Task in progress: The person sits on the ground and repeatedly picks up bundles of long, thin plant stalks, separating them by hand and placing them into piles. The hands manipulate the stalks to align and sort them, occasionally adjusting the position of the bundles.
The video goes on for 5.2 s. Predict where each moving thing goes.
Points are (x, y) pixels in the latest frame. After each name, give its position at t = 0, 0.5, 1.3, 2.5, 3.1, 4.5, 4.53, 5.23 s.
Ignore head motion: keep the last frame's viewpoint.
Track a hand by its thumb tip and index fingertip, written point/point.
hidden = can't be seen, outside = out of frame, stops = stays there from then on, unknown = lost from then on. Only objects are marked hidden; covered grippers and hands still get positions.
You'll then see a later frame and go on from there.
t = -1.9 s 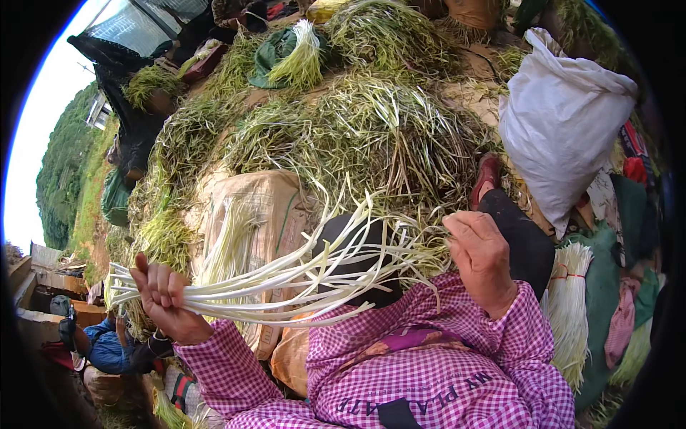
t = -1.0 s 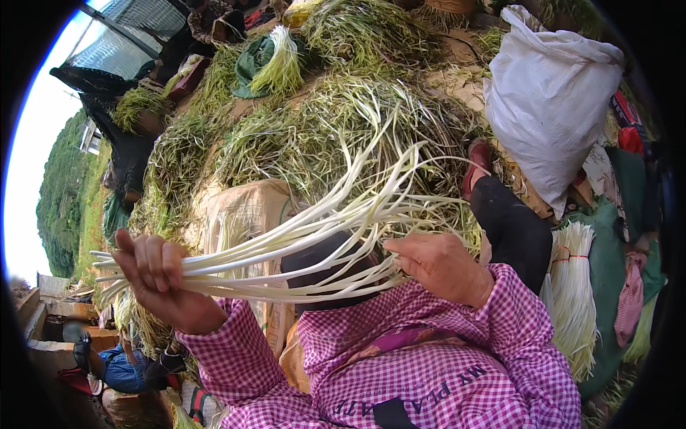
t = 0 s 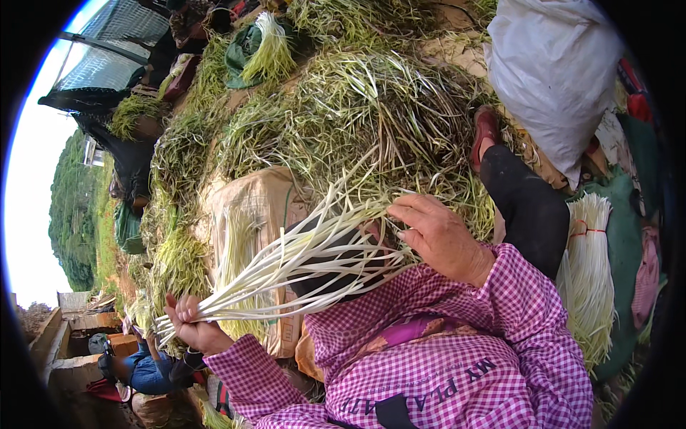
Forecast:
bundle of long white stalks: (281, 266) (280, 267) (279, 273) (284, 298) (280, 300) (289, 276) (290, 277) (279, 270)
left hand: (163, 307)/(163, 297) (161, 306)/(164, 295) (158, 298)/(161, 287) (141, 303)/(145, 284) (138, 300)/(143, 281) (148, 273)/(157, 256) (150, 270)/(159, 254) (148, 276)/(155, 260)
right hand: (403, 232)/(393, 207) (386, 272)/(374, 255) (373, 254)/(362, 241) (427, 196)/(425, 183) (406, 219)/(409, 221) (401, 198)/(408, 201) (402, 197)/(409, 200) (466, 158)/(460, 167)

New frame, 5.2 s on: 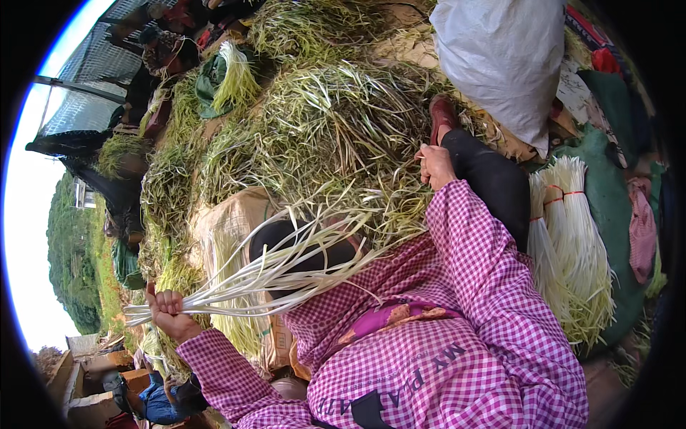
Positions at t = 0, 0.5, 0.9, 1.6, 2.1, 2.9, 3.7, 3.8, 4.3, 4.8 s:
bundle of long white stalks: (257, 279) (256, 286) (243, 291) (186, 258) (139, 210) (100, 214) (66, 173) (63, 170) (57, 161) (56, 175)
left hand: (143, 295)/(148, 280) (140, 304)/(143, 290) (137, 308)/(141, 293) (87, 234)/(98, 209) (91, 129)/(113, 108) (63, 221)/(65, 215) (21, 193)/(24, 179) (18, 185)/(21, 171) unknown
right hand: (419, 148)/(414, 158) (367, 211)/(372, 213) (350, 267)/(348, 263) (405, 202)/(407, 201) (279, 238)/(253, 191) (423, 152)/(421, 172) (356, 165)/(343, 144) (340, 150)/(326, 126) (378, 107)/(374, 110) (377, 174)/(378, 179)

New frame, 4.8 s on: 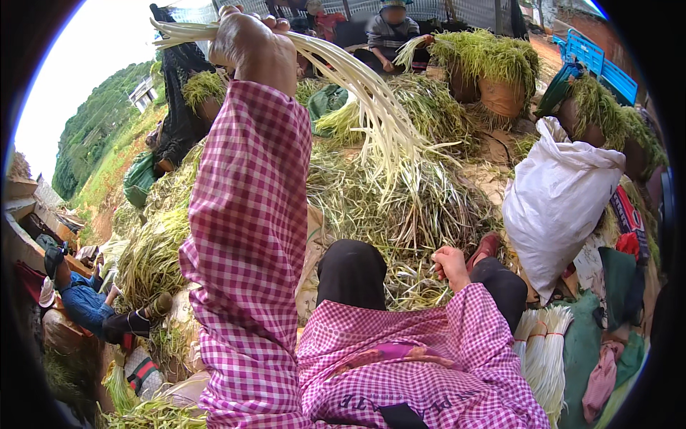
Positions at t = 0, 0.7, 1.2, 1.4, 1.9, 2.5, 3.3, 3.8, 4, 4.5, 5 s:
bundle of long white stalks: (338, 66) (173, 214) (234, 241) (248, 239) (272, 224) stops
long pale green stalk: hidden hidden hidden (423, 202) (423, 202) (436, 189) (371, 232) (368, 234) (362, 236) (351, 245) (378, 224)
left hand: (225, 11)/(240, 10) (188, 193)/(189, 202) (251, 234)/(244, 233) (259, 236)/(247, 227) (261, 231)/(254, 221) (379, 283)/(379, 281) (368, 240)/(369, 239) (368, 245)/(367, 245) (366, 245)/(366, 242) (352, 235)/(350, 233) (363, 223)/(369, 223)
right hand: (434, 255)/(433, 259) (421, 290)/(420, 290) (417, 307)/(416, 308) (413, 295)/(412, 296) (424, 223)/(425, 225) (440, 197)/(437, 199) (379, 278)/(376, 280) (373, 252)/(371, 250) (377, 249)/(374, 247) (401, 299)/(404, 303) (380, 237)/(378, 241)

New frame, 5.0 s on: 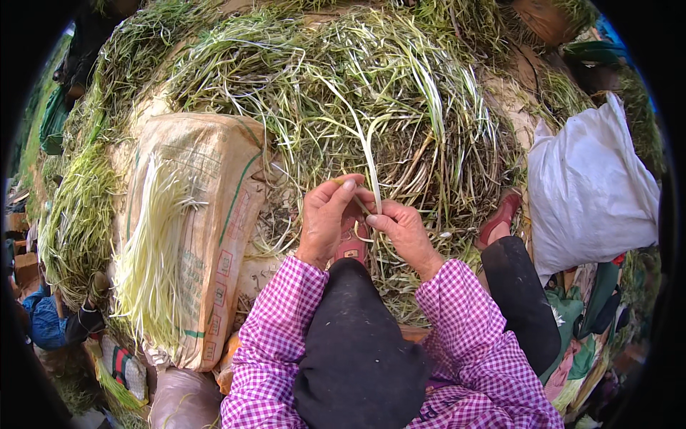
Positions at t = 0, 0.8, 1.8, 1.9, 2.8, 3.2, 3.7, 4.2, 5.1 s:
long pale green stalk: (373, 182) (308, 202) (258, 154) (302, 165) (294, 152) (298, 159) (323, 152) (338, 164) (215, 148)
long pale green stalk: (439, 129) hidden hidden hidden (436, 128) (496, 116) (364, 167) (368, 182) (304, 176)
left hand: (346, 185)/(357, 179) (352, 206)/(360, 195) (169, 50)/(218, 35) (239, 50)/(289, 53) (318, 171)/(334, 170) (326, 174)/(341, 174) (362, 195)/(363, 190) (364, 210)/(370, 207) (227, 135)/(227, 133)
right hand: (377, 214)/(370, 216) (378, 252)/(375, 224) (433, 248)/(433, 230) (427, 242)/(420, 214) (446, 148)/(447, 148) (508, 147)/(492, 137) (369, 228)/(369, 222) (387, 200)/(385, 197) (441, 254)/(440, 255)

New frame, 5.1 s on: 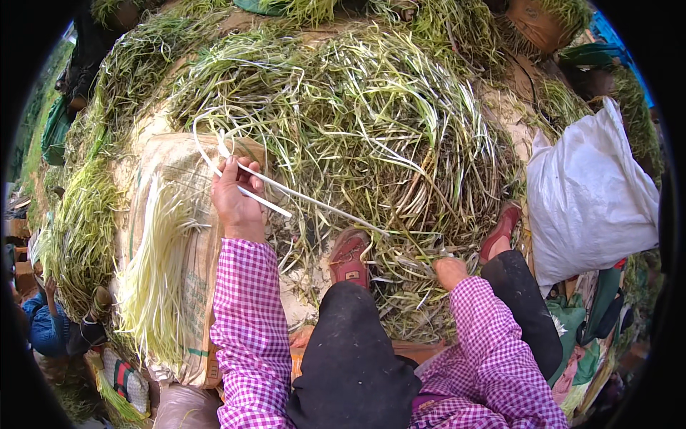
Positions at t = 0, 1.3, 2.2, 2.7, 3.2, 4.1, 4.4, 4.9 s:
long pale green stalk: (217, 172) (313, 188) (313, 193) (313, 203) (256, 192) (279, 165) (305, 173) (288, 181)
long pale green stalk: (305, 198) (321, 191) (318, 190) (316, 201) (260, 191) (283, 166) (310, 172) (292, 181)
long pale green stalk: hidden hidden (348, 208) (341, 214) (320, 220) (328, 185) (341, 183) (309, 182)
left hand: (228, 159)/(229, 157) (338, 206)/(356, 201) (355, 224)/(355, 220) (353, 232)/(355, 225) (292, 199)/(287, 198) (309, 162)/(314, 157) (341, 192)/(350, 189) (316, 192)/(328, 190)
right hand: (442, 271)/(441, 272) (354, 263)/(351, 274) (368, 266)/(369, 259) (377, 242)/(374, 242) (438, 273)/(437, 278) (369, 267)/(366, 266) (370, 253)/(362, 256) (387, 256)/(389, 244)

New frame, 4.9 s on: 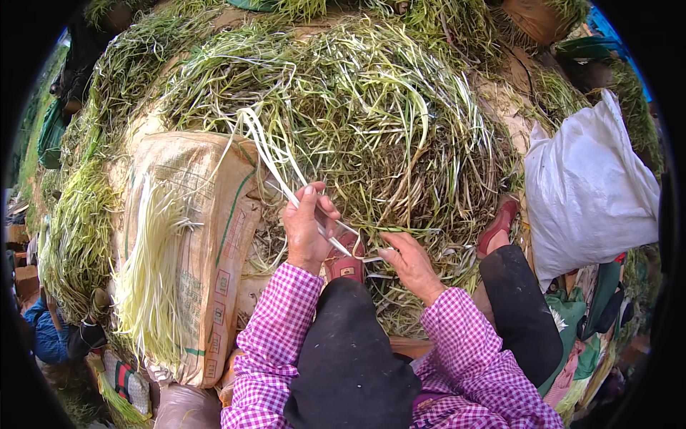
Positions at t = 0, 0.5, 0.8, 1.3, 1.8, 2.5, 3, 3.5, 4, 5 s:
long pale green stalk: (279, 177) (303, 189) (299, 183) (299, 184) (299, 185) (293, 189) (271, 188) (273, 176) (297, 186) (283, 178)
long pale green stalk: (283, 177) (307, 188) (302, 182) (302, 183) (304, 184) (297, 189) (275, 188) (277, 176) (301, 186) (287, 177)
long pale green stalk: (300, 177) (310, 188) (306, 182) (306, 184) (309, 184) (304, 189) (284, 190) (288, 178) (309, 186) (290, 179)
long pale green stalk: (423, 137) (423, 137) (424, 141) (422, 141) (418, 155) (337, 188) (317, 207) (328, 194) (350, 213) (316, 156)
left hand: (308, 187)/(320, 185) (323, 199)/(339, 204) (318, 199)/(334, 203) (319, 203)/(335, 206) (336, 205)/(341, 201) (338, 212)/(338, 203) (326, 211)/(317, 204) (319, 190)/(315, 185) (333, 202)/(330, 197) (315, 181)/(327, 178)
right hand: (382, 251)/(384, 239) (365, 223)/(370, 224) (414, 166)/(422, 169) (413, 157)/(419, 161) (415, 182)/(399, 184) (356, 231)/(351, 235) (391, 214)/(388, 216) (407, 261)/(416, 260) (450, 195)/(432, 195) (361, 190)/(328, 182)

